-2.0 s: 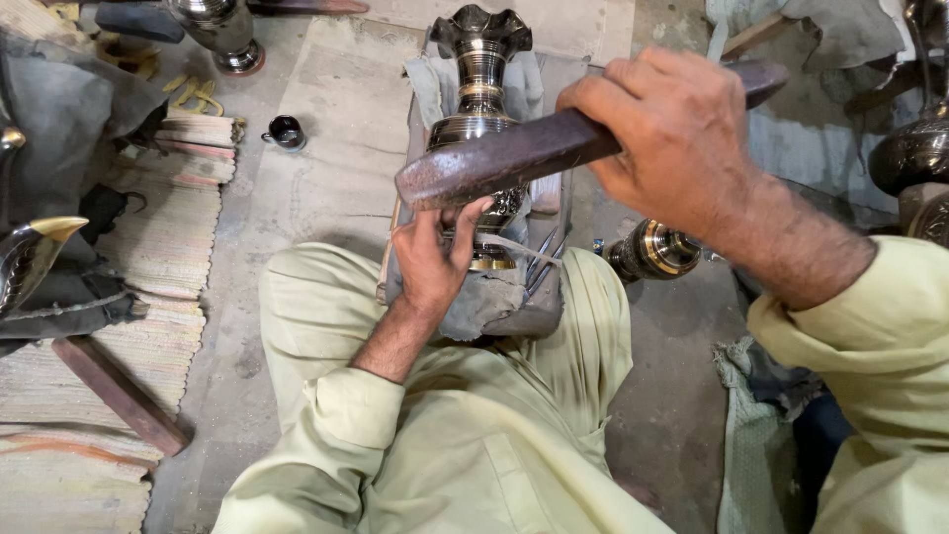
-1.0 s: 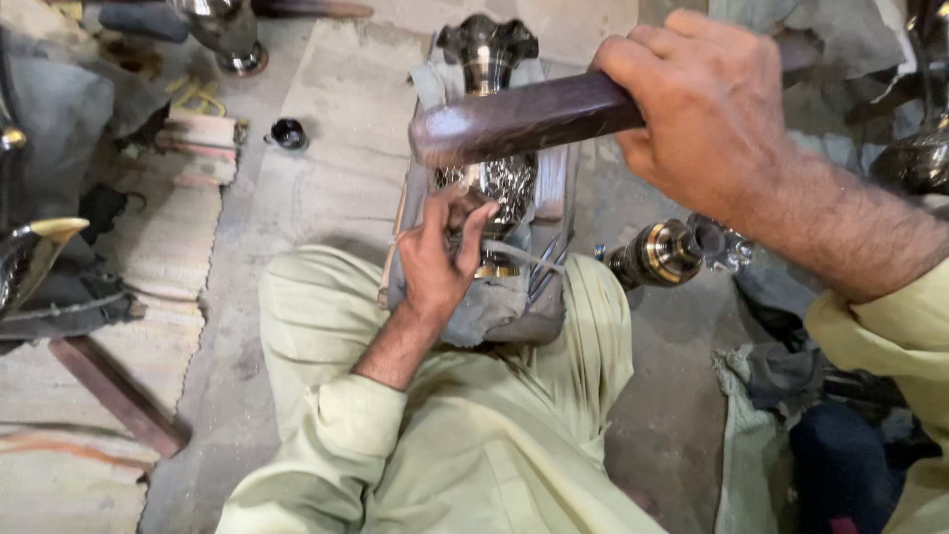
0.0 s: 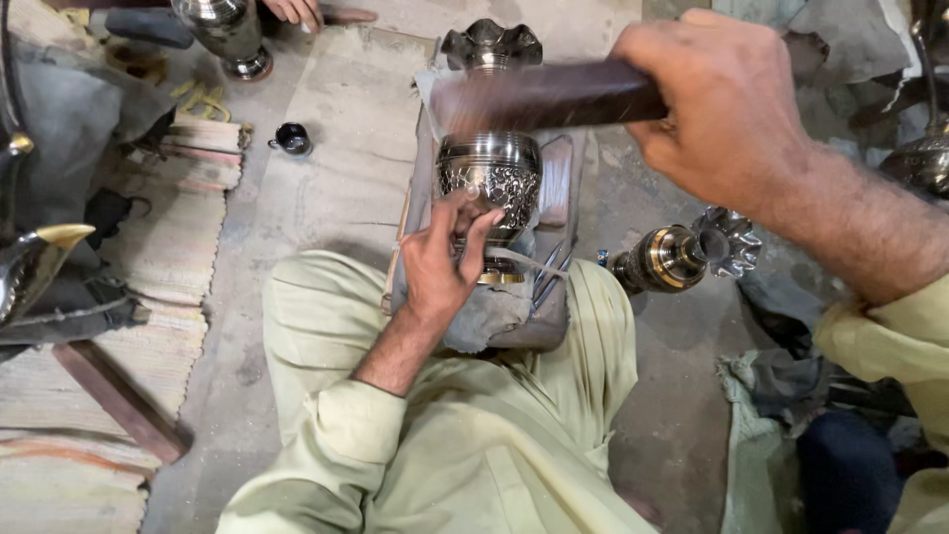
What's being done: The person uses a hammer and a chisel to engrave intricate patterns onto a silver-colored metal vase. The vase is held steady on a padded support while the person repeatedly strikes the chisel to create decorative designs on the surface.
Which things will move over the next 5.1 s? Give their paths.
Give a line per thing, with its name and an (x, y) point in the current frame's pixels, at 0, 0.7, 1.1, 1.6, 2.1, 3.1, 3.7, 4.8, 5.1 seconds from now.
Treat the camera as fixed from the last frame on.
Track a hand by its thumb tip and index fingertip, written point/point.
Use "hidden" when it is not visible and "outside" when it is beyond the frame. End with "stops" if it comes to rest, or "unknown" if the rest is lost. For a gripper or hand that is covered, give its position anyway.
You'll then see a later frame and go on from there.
dark wooden hammer stick: (630, 86) (664, 88) (656, 95) (627, 111) (676, 117) (626, 103) (642, 118) (671, 111) (630, 109)
left hand: (492, 206)/(470, 182) (482, 208)/(459, 186) (485, 208)/(457, 187) (493, 214)/(474, 196) (485, 210)/(465, 194) (489, 214)/(468, 199) (491, 214)/(472, 193) (486, 210)/(463, 210) (485, 210)/(462, 197)
right hand: (639, 104)/(635, 83) (656, 107)/(647, 73) (625, 93)/(613, 85) (623, 145)/(617, 95) (636, 144)/(622, 112) (642, 131)/(640, 103) (645, 131)/(644, 111) (646, 110)/(647, 104) (641, 123)/(625, 98)

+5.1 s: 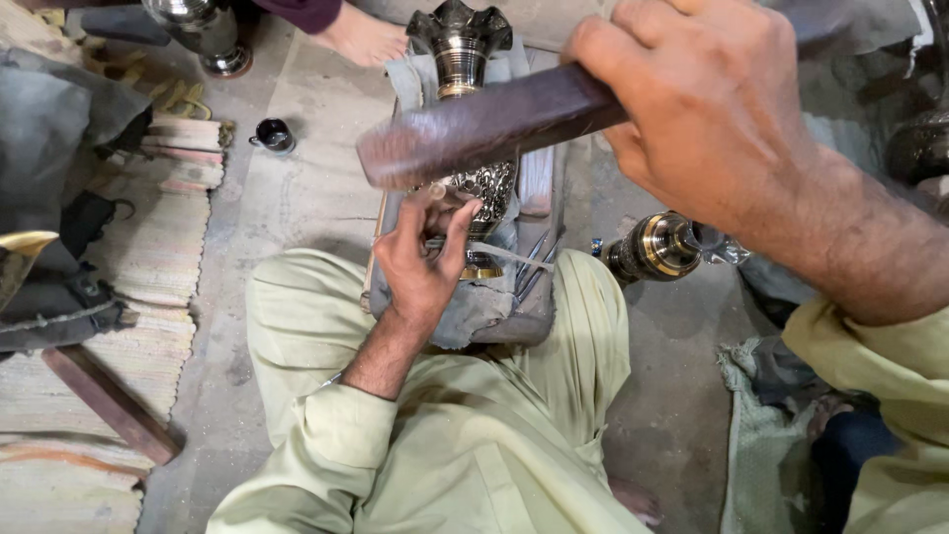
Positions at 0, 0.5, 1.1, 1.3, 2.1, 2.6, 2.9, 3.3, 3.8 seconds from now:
dark wooden hammer stick: (608, 92) (653, 106) (689, 85) (667, 91) (681, 115) (684, 105) (700, 128) stops
small wooden-handled chisel: (442, 200) (413, 171) (494, 153) (496, 152) (501, 159) (502, 164) (504, 164) (498, 158) (485, 147)
left hand: (471, 204)/(445, 192) (441, 184)/(413, 163) (497, 185)/(493, 135) (502, 182)/(494, 132) (503, 184)/(497, 137) (499, 192)/(499, 143) (493, 191)/(502, 145) (490, 185)/(499, 139) (495, 175)/(484, 126)
right hand: (622, 106)/(601, 79) (652, 136)/(644, 84) (664, 102)/(692, 81) (666, 110)/(677, 87) (669, 133)/(679, 107) (666, 131)/(697, 107) (677, 137)/(689, 109) (693, 143)/(694, 111) (679, 138)/(678, 109)

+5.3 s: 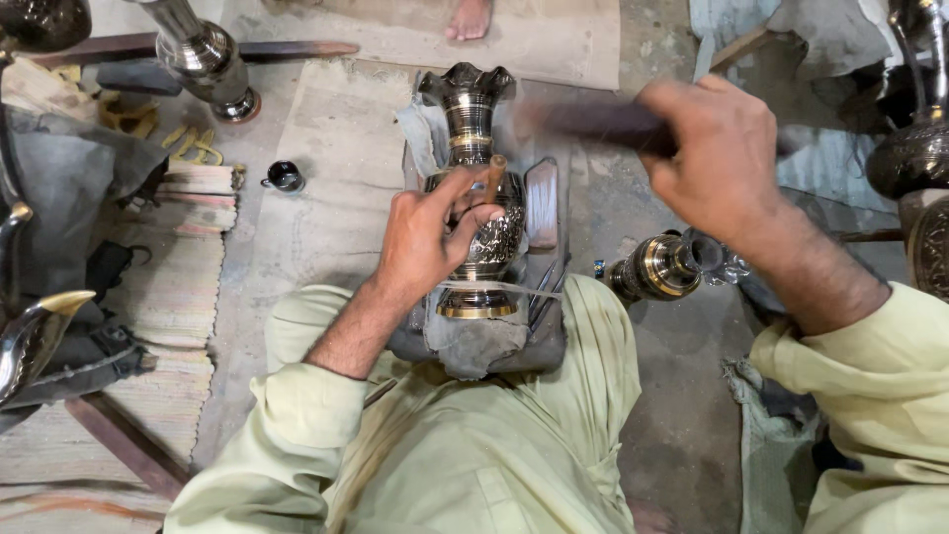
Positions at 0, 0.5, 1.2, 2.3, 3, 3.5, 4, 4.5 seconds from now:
dark wooden hammer stick: (660, 131) (653, 126) (637, 212) (651, 279) (623, 296) (660, 294) (662, 283) (622, 303)
small wooden-handled chisel: (492, 181) (495, 182) (478, 171) (533, 235) (535, 237) (532, 247) (536, 235) (541, 246)
left hand: (497, 210)/(488, 167) (497, 211)/(490, 165) (488, 206)/(484, 168) (521, 255)/(541, 221) (515, 258)/(536, 230) (513, 262)/(538, 234) (518, 255)/(539, 226) (516, 257)/(538, 236)
right hand: (644, 147)/(646, 118) (645, 143)/(647, 115) (610, 252)/(616, 236) (618, 297)/(649, 274) (613, 323)/(640, 281) (623, 315)/(659, 287) (627, 305)/(661, 283) (614, 327)/(630, 288)

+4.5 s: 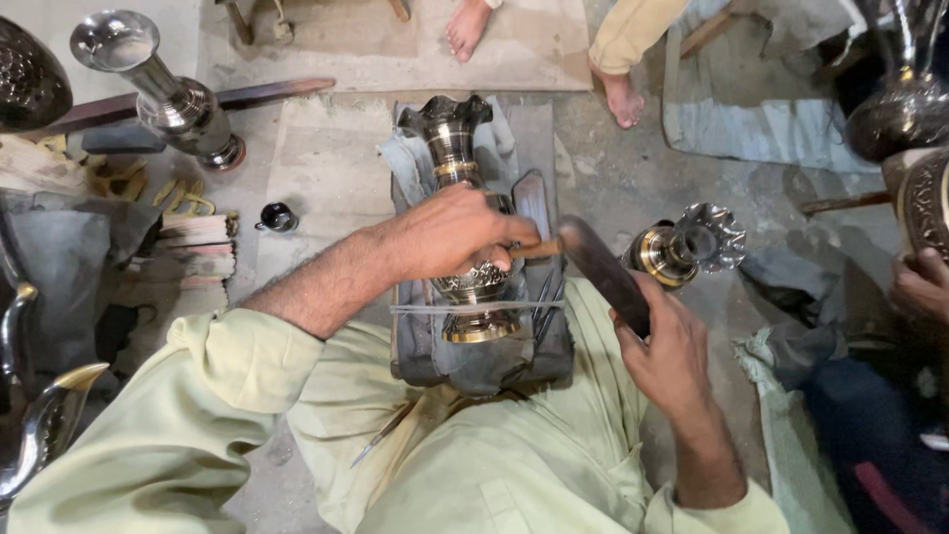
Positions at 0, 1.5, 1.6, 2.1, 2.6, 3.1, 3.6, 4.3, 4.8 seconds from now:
dark wooden hammer stick: (620, 291) (618, 275) (653, 274) (614, 276) (649, 274) (575, 295) (518, 291) (596, 278) (597, 212)
small wooden-handled chisel: (528, 251) (535, 241) (532, 246) (534, 243) (528, 244) (401, 217) (357, 262) (464, 195) (515, 196)
left hand: (505, 266)/(524, 242) (510, 266)/(529, 235) (515, 266)/(536, 234) (513, 264)/(532, 236) (513, 267)/(535, 235) (437, 230)/(426, 197) (376, 273)/(361, 255) (477, 221)/(465, 182) (510, 223)/(518, 180)
right hand: (615, 316)/(625, 275) (604, 295)/(624, 270) (613, 285)/(633, 263) (604, 298)/(624, 270) (624, 290)/(653, 252) (535, 341)/(559, 305) (514, 320)/(535, 286) (571, 291)/(559, 274) (578, 241)/(597, 234)

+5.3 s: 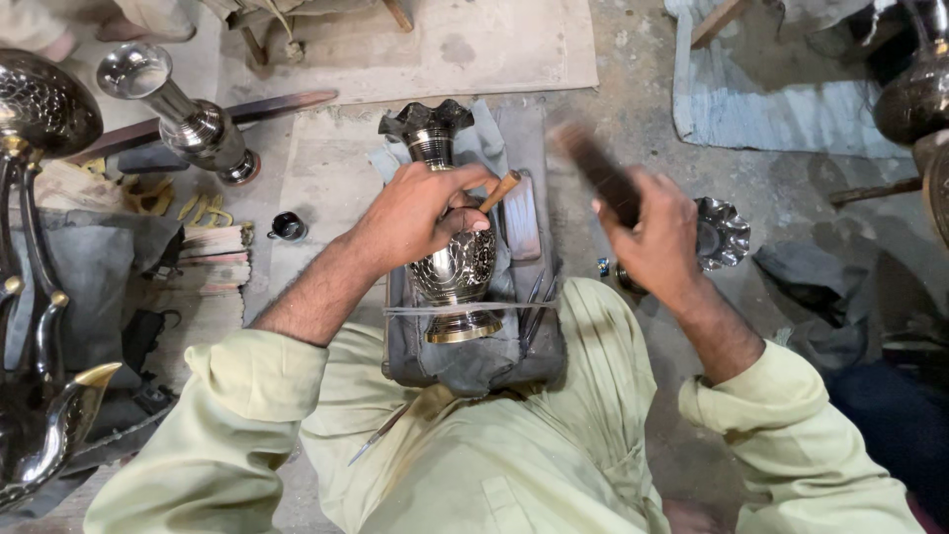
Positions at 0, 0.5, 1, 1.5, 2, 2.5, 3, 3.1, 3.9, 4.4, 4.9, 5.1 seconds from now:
dark wooden hammer stick: (615, 190) (609, 195) (626, 190) (616, 198) (607, 180) (614, 194) (619, 186) (611, 186) (639, 167) (618, 194) (583, 191) (573, 186)
small wooden-handled chisel: (495, 196) (496, 199) (497, 203) (492, 195) (478, 197) (478, 203) (481, 206) (482, 207) (472, 202) (475, 201) (442, 190) (453, 194)
left hand: (489, 226)/(495, 186) (488, 225)/(497, 185) (482, 231)/(492, 191) (482, 222)/(493, 184) (471, 224)/(477, 189) (471, 229)/(478, 191) (474, 229)/(481, 194) (470, 230)/(483, 191) (468, 223)/(477, 185) (471, 231)/(474, 189) (458, 215)/(440, 183) (470, 217)/(449, 182)
right hand: (599, 205)/(617, 191) (603, 216)/(617, 193) (599, 212)/(623, 197) (622, 217)/(620, 190) (584, 204)/(608, 189) (611, 205)/(606, 173) (598, 205)/(621, 177) (601, 201)/(615, 180) (609, 194)/(627, 167) (615, 210)/(607, 175) (571, 227)/(584, 209) (566, 218)/(586, 202)

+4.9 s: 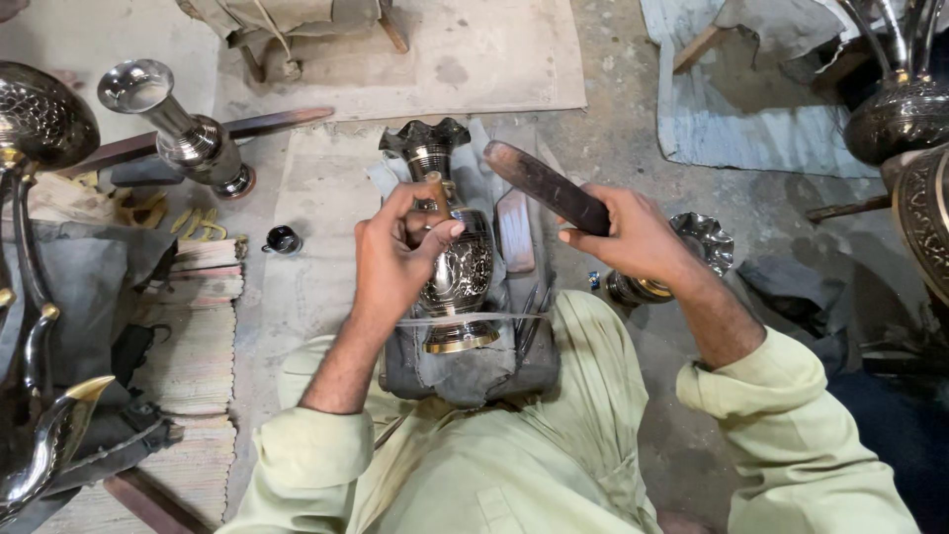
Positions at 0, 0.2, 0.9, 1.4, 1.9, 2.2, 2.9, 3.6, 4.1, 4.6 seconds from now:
dark wooden hammer stick: (575, 205) (566, 200) (577, 142) (562, 118) (588, 133) (564, 107) (600, 140) (585, 163) (609, 122) (609, 178)
small wooden-handled chisel: (440, 202) (451, 206) (450, 214) (449, 208) (452, 208) (453, 205) (422, 197) (469, 211) stops
left hand: (456, 226)/(438, 195) (468, 227)/(448, 194) (464, 226)/(436, 213) (464, 228)/(442, 203) (465, 227)/(442, 202) (464, 227)/(443, 203) (450, 211)/(432, 183) (474, 233)/(458, 193) (470, 231)/(459, 190) (478, 235)/(470, 198)
right hand: (564, 239)/(576, 222) (559, 230)/(578, 215) (567, 143)/(555, 126) (569, 141)/(572, 112) (577, 145)/(566, 122) (552, 142)/(572, 113) (595, 161)/(579, 127) (582, 179)/(587, 158) (584, 164)/(599, 151) (610, 185)/(602, 170)

